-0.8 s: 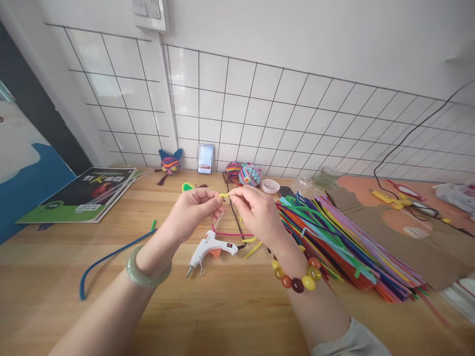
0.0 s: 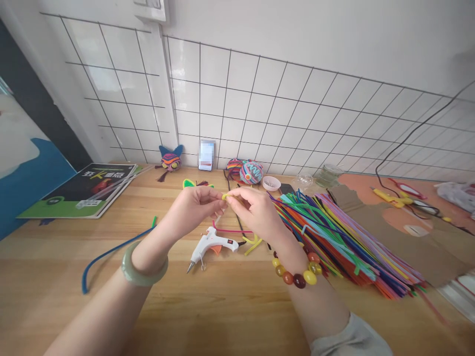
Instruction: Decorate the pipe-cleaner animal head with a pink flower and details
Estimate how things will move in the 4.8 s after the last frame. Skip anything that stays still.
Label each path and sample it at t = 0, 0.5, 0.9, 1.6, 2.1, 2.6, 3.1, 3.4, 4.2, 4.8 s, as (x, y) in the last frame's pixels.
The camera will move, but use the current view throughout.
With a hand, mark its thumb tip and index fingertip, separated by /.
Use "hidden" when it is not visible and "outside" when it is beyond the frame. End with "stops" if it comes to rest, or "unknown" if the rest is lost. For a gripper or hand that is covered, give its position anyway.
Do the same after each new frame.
long yellow pipe cleaner: (226, 197) (227, 194) (228, 195) (245, 221) (243, 220) (240, 219) (238, 218) (238, 218) (253, 228) (259, 230)
left hand: (230, 202)/(227, 205) (232, 198)/(226, 204) (231, 195)/(224, 205) (229, 201)/(225, 209) (228, 198)/(226, 208) (227, 194)/(223, 202) (225, 188)/(223, 195) (227, 188)/(223, 193) (231, 197)/(230, 199) (230, 201)/(230, 207)
right hand: (229, 199)/(225, 201) (230, 198)/(226, 199) (229, 199)/(229, 208) (226, 200)/(226, 207) (227, 198)/(228, 206) (227, 195)/(226, 202) (228, 196)/(221, 181) (227, 197)/(220, 180) (233, 198)/(223, 191) (236, 205)/(225, 199)

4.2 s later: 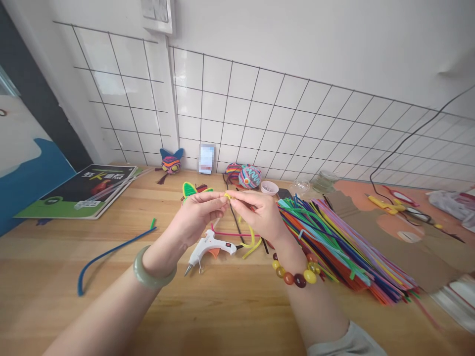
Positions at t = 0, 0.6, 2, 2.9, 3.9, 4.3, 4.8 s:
long yellow pipe cleaner: (251, 230) (257, 232) (234, 202) (264, 236) (261, 234) (265, 237) (261, 233)
left hand: (231, 200)/(229, 201) (230, 204)/(229, 210) (229, 197)/(226, 205) (240, 206)/(236, 214) (238, 205)/(237, 212) (241, 209)/(240, 220) (239, 205)/(238, 214)
right hand: (232, 201)/(223, 194) (235, 207)/(225, 202) (231, 204)/(226, 198) (240, 209)/(233, 205) (242, 206)/(233, 204) (245, 209)/(239, 215) (242, 208)/(232, 203)

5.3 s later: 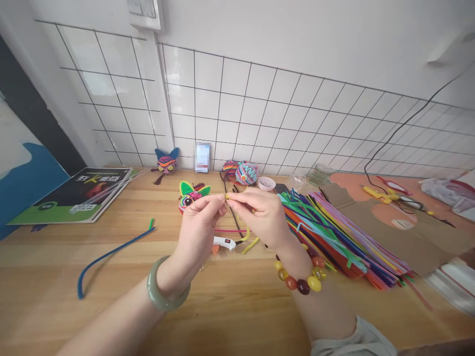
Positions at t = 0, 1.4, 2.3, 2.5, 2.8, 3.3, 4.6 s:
long yellow pipe cleaner: (247, 231) (226, 196) (252, 231) (256, 228) (262, 231) (246, 233) (241, 221)
left hand: (226, 196)/(226, 206) (227, 197)/(229, 207) (234, 198)/(235, 212) (236, 199)/(237, 217) (235, 200)/(238, 222) (228, 197)/(231, 210) (230, 197)/(230, 210)
right hand: (232, 202)/(223, 199) (231, 201)/(224, 199) (234, 203)/(226, 203) (238, 201)/(231, 203) (241, 209)/(236, 215) (230, 204)/(225, 201) (232, 200)/(226, 197)

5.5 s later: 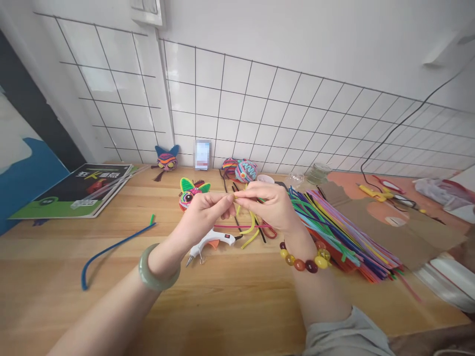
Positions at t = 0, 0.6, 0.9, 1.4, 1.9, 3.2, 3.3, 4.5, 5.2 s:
long yellow pipe cleaner: (252, 219) (238, 222) (244, 231) (254, 229) (250, 230) (270, 238) (272, 239) (248, 249) (254, 237)
left hand: (236, 196)/(234, 217) (224, 188)/(221, 211) (229, 190)/(227, 212) (233, 203)/(229, 215) (229, 195)/(227, 211) (229, 191)/(225, 215) (229, 190)/(225, 215) (227, 189)/(225, 203) (227, 193)/(227, 207)
right hand: (238, 199)/(231, 197) (230, 195)/(220, 191) (235, 196)/(226, 195) (236, 207)/(231, 208) (234, 199)/(231, 201) (238, 197)/(232, 195) (238, 198)/(232, 196) (229, 198)/(219, 198) (230, 197)/(224, 196)

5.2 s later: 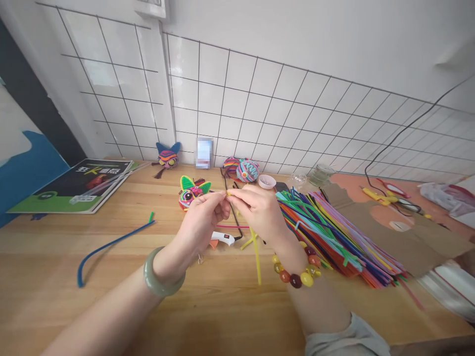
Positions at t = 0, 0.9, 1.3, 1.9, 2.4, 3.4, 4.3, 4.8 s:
long yellow pipe cleaner: (255, 239) (267, 231) (246, 222) (241, 221) (262, 233) (239, 225) (250, 231) (264, 237)
left hand: (229, 192)/(228, 207) (234, 199)/(232, 210) (228, 192)/(230, 199) (226, 191)/(229, 198) (237, 197)/(232, 217) (230, 194)/(231, 203) (239, 199)/(235, 214) (249, 214)/(242, 220)
right hand: (231, 197)/(225, 196) (238, 200)/(234, 200) (237, 196)/(229, 193) (233, 197)/(222, 191) (241, 201)/(234, 202) (234, 199)/(227, 191) (242, 203)/(234, 208) (250, 215)/(240, 215)

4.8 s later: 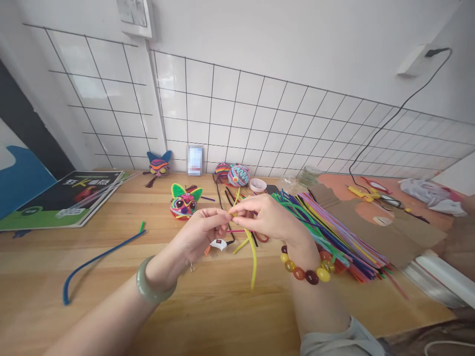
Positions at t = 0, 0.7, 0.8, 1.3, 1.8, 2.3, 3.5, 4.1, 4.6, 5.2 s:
long yellow pipe cleaner: (250, 239) (237, 238) (237, 238) (217, 208) (216, 211) (215, 209) (226, 214) (228, 227) (226, 232) (234, 240)
light-blue multicolored yarn animal head: (239, 175) (239, 175) (239, 175) (236, 174) (230, 176) (234, 167) (236, 163) stops
left hand: (234, 217)/(229, 224) (226, 206)/(223, 212) (224, 205)/(220, 211) (201, 191)/(200, 196) (206, 198)/(205, 204) (205, 195)/(203, 202) (214, 199)/(210, 209) (212, 196)/(209, 204) (212, 196)/(212, 201) (217, 198)/(218, 202)
right hand: (236, 218)/(228, 219) (228, 211)/(216, 206) (225, 211)/(214, 204) (239, 170)/(241, 164) (232, 182)/(233, 168) (239, 178)/(241, 160) (250, 175)/(253, 165) (212, 202)/(203, 195) (216, 202)/(205, 198) (221, 203)/(211, 201)

